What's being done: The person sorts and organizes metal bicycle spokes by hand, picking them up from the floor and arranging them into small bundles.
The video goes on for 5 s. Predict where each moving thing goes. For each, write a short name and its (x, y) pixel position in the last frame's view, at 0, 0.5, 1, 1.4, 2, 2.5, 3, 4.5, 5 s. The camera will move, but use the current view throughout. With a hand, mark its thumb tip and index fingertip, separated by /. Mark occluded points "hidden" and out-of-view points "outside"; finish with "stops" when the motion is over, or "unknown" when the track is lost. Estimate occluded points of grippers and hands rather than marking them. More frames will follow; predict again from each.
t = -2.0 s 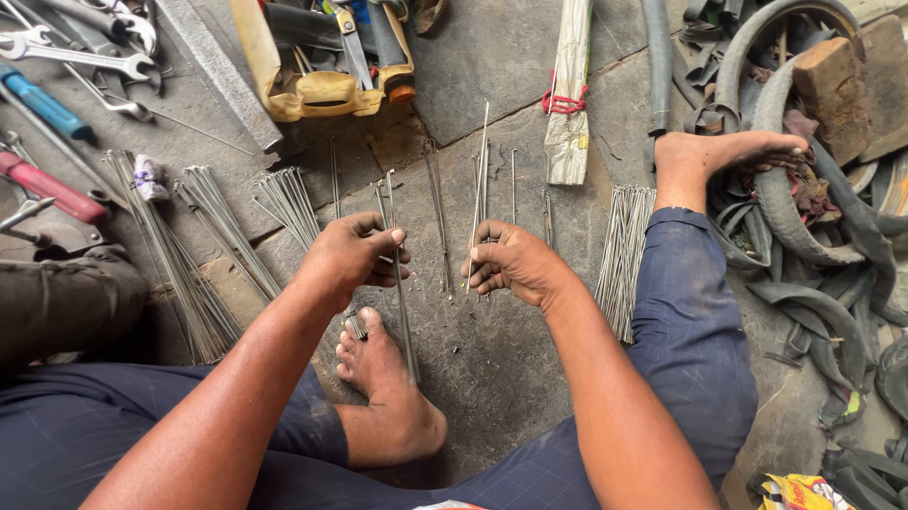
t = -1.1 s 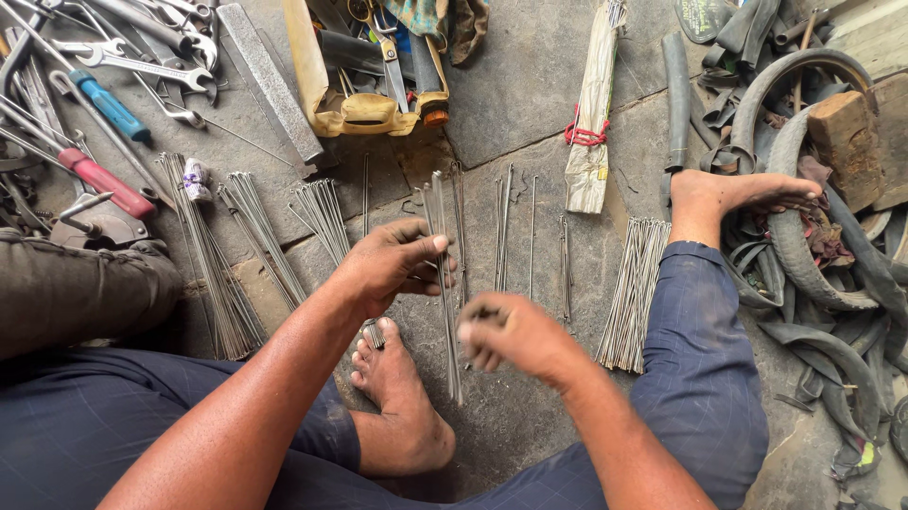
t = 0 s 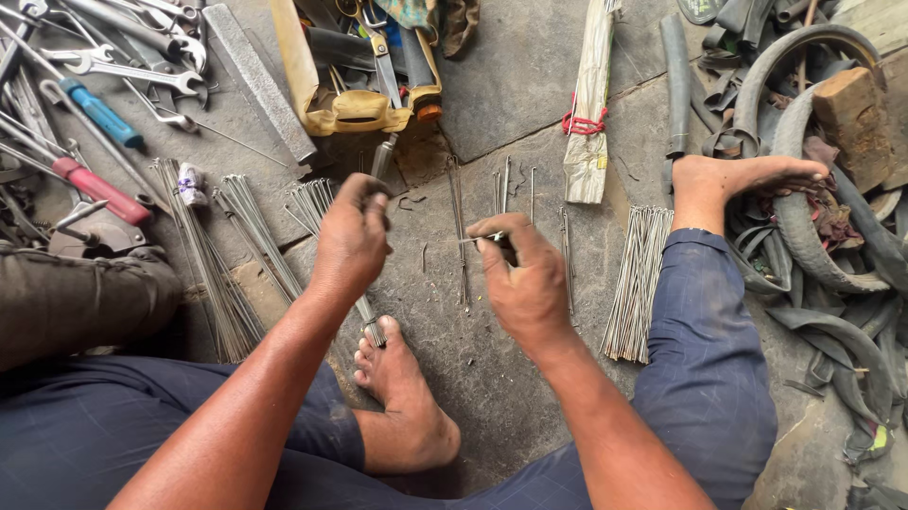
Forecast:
dark bunch of spokes: (379, 177) (419, 226) (451, 316) (461, 323) (466, 330) (452, 326) (453, 330) (432, 290) (431, 290)
shiny silver bunch of spokes: (485, 238) (484, 215) (519, 271) (521, 268) (524, 272) (519, 258) (518, 270) (455, 218) (452, 215)
left hand: (383, 199)/(388, 202) (438, 248)/(437, 229) (503, 315)/(508, 313) (511, 321)/(513, 318) (518, 325)/(528, 321) (503, 332)/(507, 330) (506, 337)/(518, 333) (482, 269)/(486, 272) (482, 269)/(486, 272)
right hand: (482, 242)/(482, 233) (475, 217)/(471, 213) (542, 192)/(533, 192) (540, 189)/(524, 181) (541, 191)/(520, 177) (538, 203)/(519, 182) (539, 209)/(518, 196) (532, 346)/(523, 343) (532, 346)/(529, 338)

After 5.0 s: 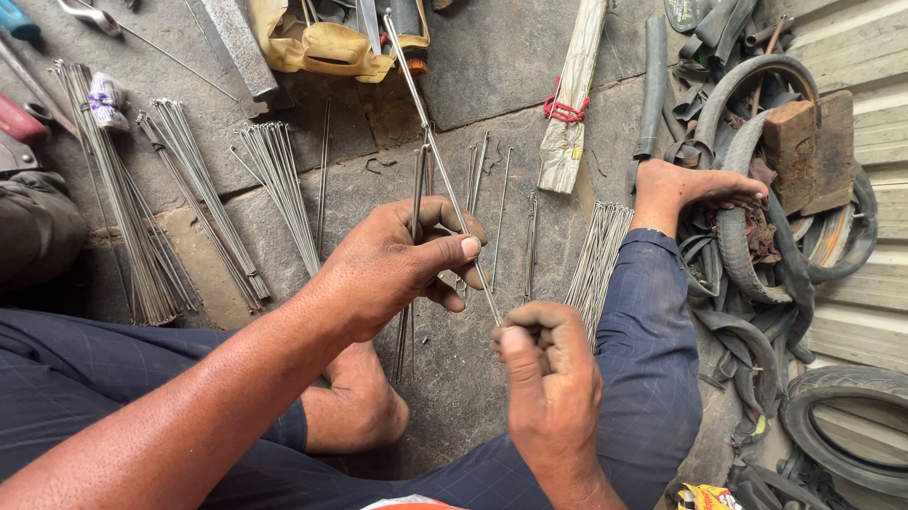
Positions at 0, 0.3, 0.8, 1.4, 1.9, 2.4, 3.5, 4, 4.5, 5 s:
dark bunch of spokes: (411, 259) (411, 260) (402, 266) (398, 260) (399, 264) (390, 253) (395, 247) (403, 252) (407, 259) (417, 262)
shiny silver bunch of spokes: (444, 177) (443, 178) (433, 186) (425, 183) (428, 186) (417, 177) (387, 165) (390, 165) (390, 165) (388, 154)
left hand: (473, 242)/(473, 245) (471, 241)/(472, 247) (463, 242)/(462, 251) (457, 237)/(457, 245) (457, 240)/(455, 251) (445, 230)/(442, 237) (435, 205)/(440, 206) (442, 209)/(446, 206) (446, 215)/(449, 212) (457, 224)/(460, 220)
right hand: (514, 328)/(510, 319) (503, 326)/(497, 330) (498, 318)/(484, 330) (502, 311)/(478, 319) (487, 315)/(477, 322) (457, 311)/(446, 303) (501, 281)/(506, 264) (503, 271)/(527, 250) (513, 267)/(524, 242) (517, 270)/(517, 241)

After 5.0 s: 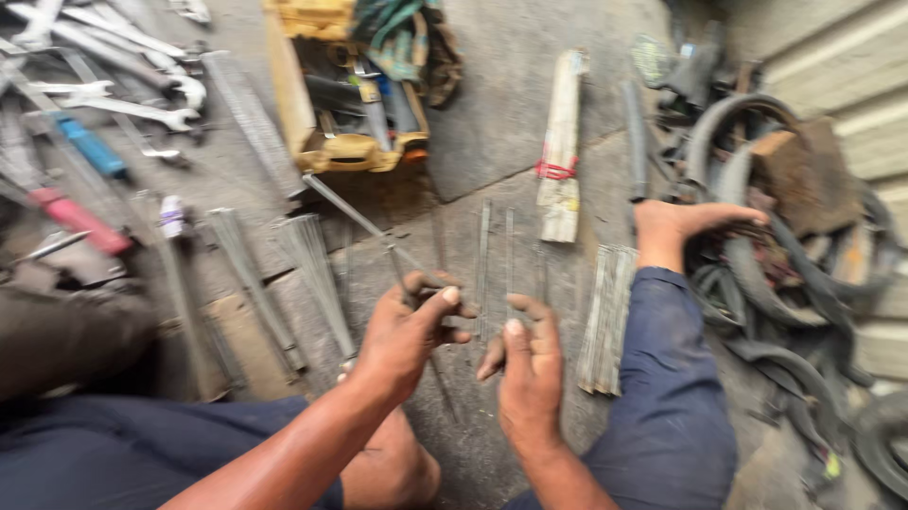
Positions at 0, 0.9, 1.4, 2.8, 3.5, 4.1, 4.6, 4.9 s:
dark bunch of spokes: (420, 329) (366, 322) (368, 342) (372, 344) (371, 346) (360, 341) (366, 347) (374, 350)
shiny silver bunch of spokes: (386, 241) (384, 254) (407, 275) (416, 282) (414, 282) (397, 282) (398, 295) (405, 285)
left hand: (450, 290)/(455, 287) (404, 292)/(401, 305) (408, 315)/(410, 324) (417, 322)/(417, 333) (418, 320)/(418, 328) (400, 319)/(400, 326) (401, 335)/(398, 338) (409, 317)/(399, 320)
right hand: (510, 325)/(509, 298) (512, 298)/(513, 295) (478, 310)/(483, 313) (509, 301)/(512, 301) (498, 295)/(500, 298) (473, 306)/(478, 310) (482, 295)/(480, 297) (483, 298)/(481, 300)

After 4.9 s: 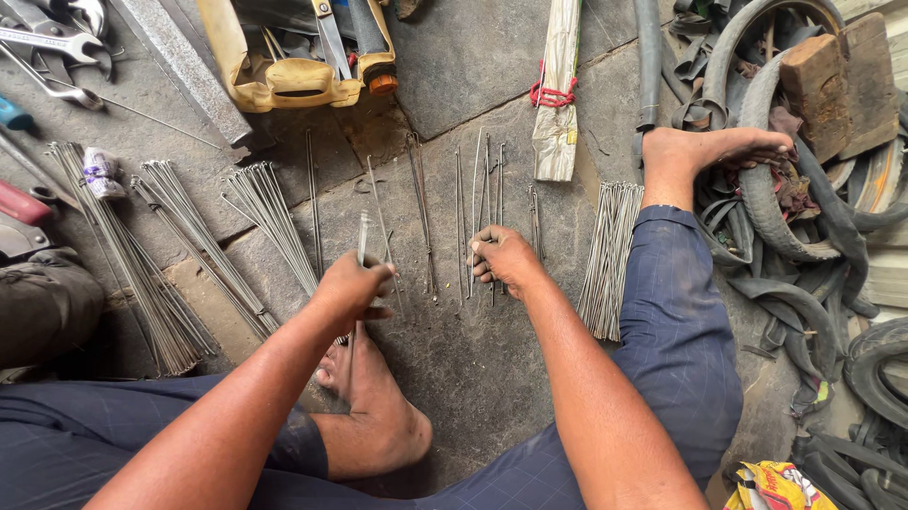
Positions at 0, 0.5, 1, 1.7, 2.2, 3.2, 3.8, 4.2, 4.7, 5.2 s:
dark bunch of spokes: (355, 305) (357, 293) (361, 301) (387, 283) (337, 276) (343, 277) (373, 223) (390, 232) (390, 231) (318, 240)
shiny silver bunch of spokes: (384, 234) (410, 239) (410, 239) (410, 239) (410, 239) (394, 233) (414, 222) (424, 229) (416, 228) (368, 293)
single silver spoke: (474, 205) (456, 218) stops
single spoke with nipple: (501, 217) (501, 217) (497, 221) (449, 243) (429, 247) hidden hidden hidden hidden hidden
left hand: (392, 268)/(381, 271) (356, 249)/(367, 245) (367, 255)/(380, 249) (407, 236)/(421, 232) (352, 231)/(357, 230) (364, 237)/(368, 237) (415, 233)/(422, 215) (421, 248)/(428, 231) (411, 233)/(419, 228) (357, 204)/(357, 199)
right hand: (474, 243)/(471, 246) (511, 236)/(507, 234) (497, 247)/(499, 252) (456, 272)/(457, 265) (440, 270)/(441, 266) (401, 262)/(419, 256) (393, 249)/(395, 243) (413, 251)/(416, 269) (401, 258)/(402, 269) (390, 355)/(380, 356)

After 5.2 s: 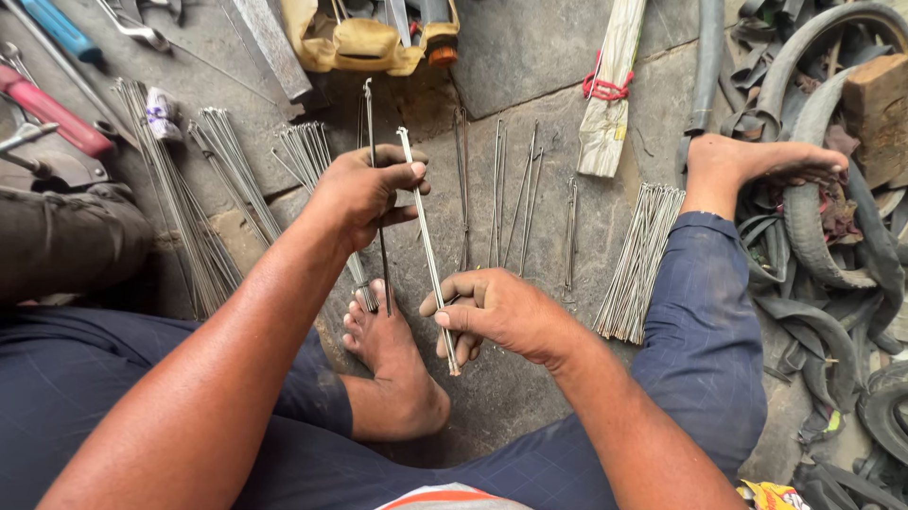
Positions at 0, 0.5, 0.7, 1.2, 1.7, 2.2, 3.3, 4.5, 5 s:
dark bunch of spokes: (377, 198) (387, 200) (387, 203) (389, 212) (383, 223) (389, 231) (427, 246) (458, 202) (466, 213)
shiny silver bunch of spokes: (428, 252) (437, 256) (437, 257) (432, 257) (424, 274) (429, 277) (482, 311) (494, 212) (493, 221)
left hand: (420, 168)/(419, 163) (431, 169)/(432, 165) (432, 169)/(431, 166) (436, 190)/(432, 187) (429, 205)/(433, 201) (436, 207)/(440, 203) (474, 226)/(476, 230) (487, 227)/(498, 206) (491, 232)/(498, 216)
right hand: (441, 315)/(427, 315) (445, 322)/(433, 321) (446, 322)/(435, 322) (501, 269)/(501, 263) (519, 245)/(532, 247) (531, 244)/(541, 241) (502, 241)/(492, 194) (454, 231)/(456, 228) (463, 227)/(457, 233)

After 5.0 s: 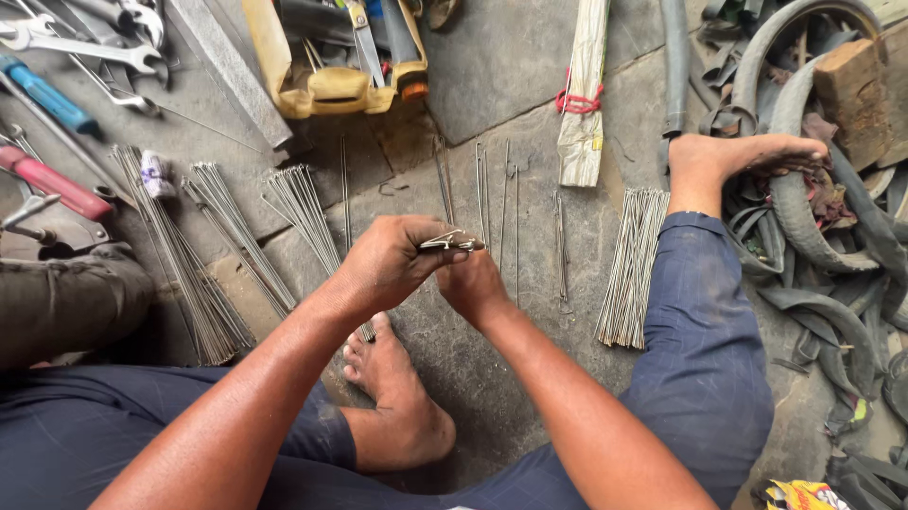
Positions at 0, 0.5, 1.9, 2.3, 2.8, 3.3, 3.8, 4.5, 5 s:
dark bunch of spokes: (437, 241) (377, 177) (386, 248) (362, 240) (366, 238) (369, 233) (368, 232) (370, 233) (393, 257)
shiny silver bunch of spokes: (467, 245) (416, 249) (433, 304) (416, 294) (418, 293) (419, 293) (418, 292) (422, 284) (436, 271)
left hand: (463, 257)/(470, 241) (423, 200)/(433, 185) (440, 229)/(445, 217) (404, 204)/(407, 197) (404, 201)/(412, 195) (404, 201)/(415, 195) (405, 201)/(416, 192) (418, 212)/(422, 194) (437, 245)/(449, 224)
right hand: (445, 251)/(440, 257) (419, 296)/(418, 289) (432, 344)/(417, 350) (433, 374)/(422, 377) (436, 379)/(419, 384) (433, 387)/(417, 386) (433, 386)/(419, 386) (434, 380)/(424, 382) (446, 365)/(432, 361)

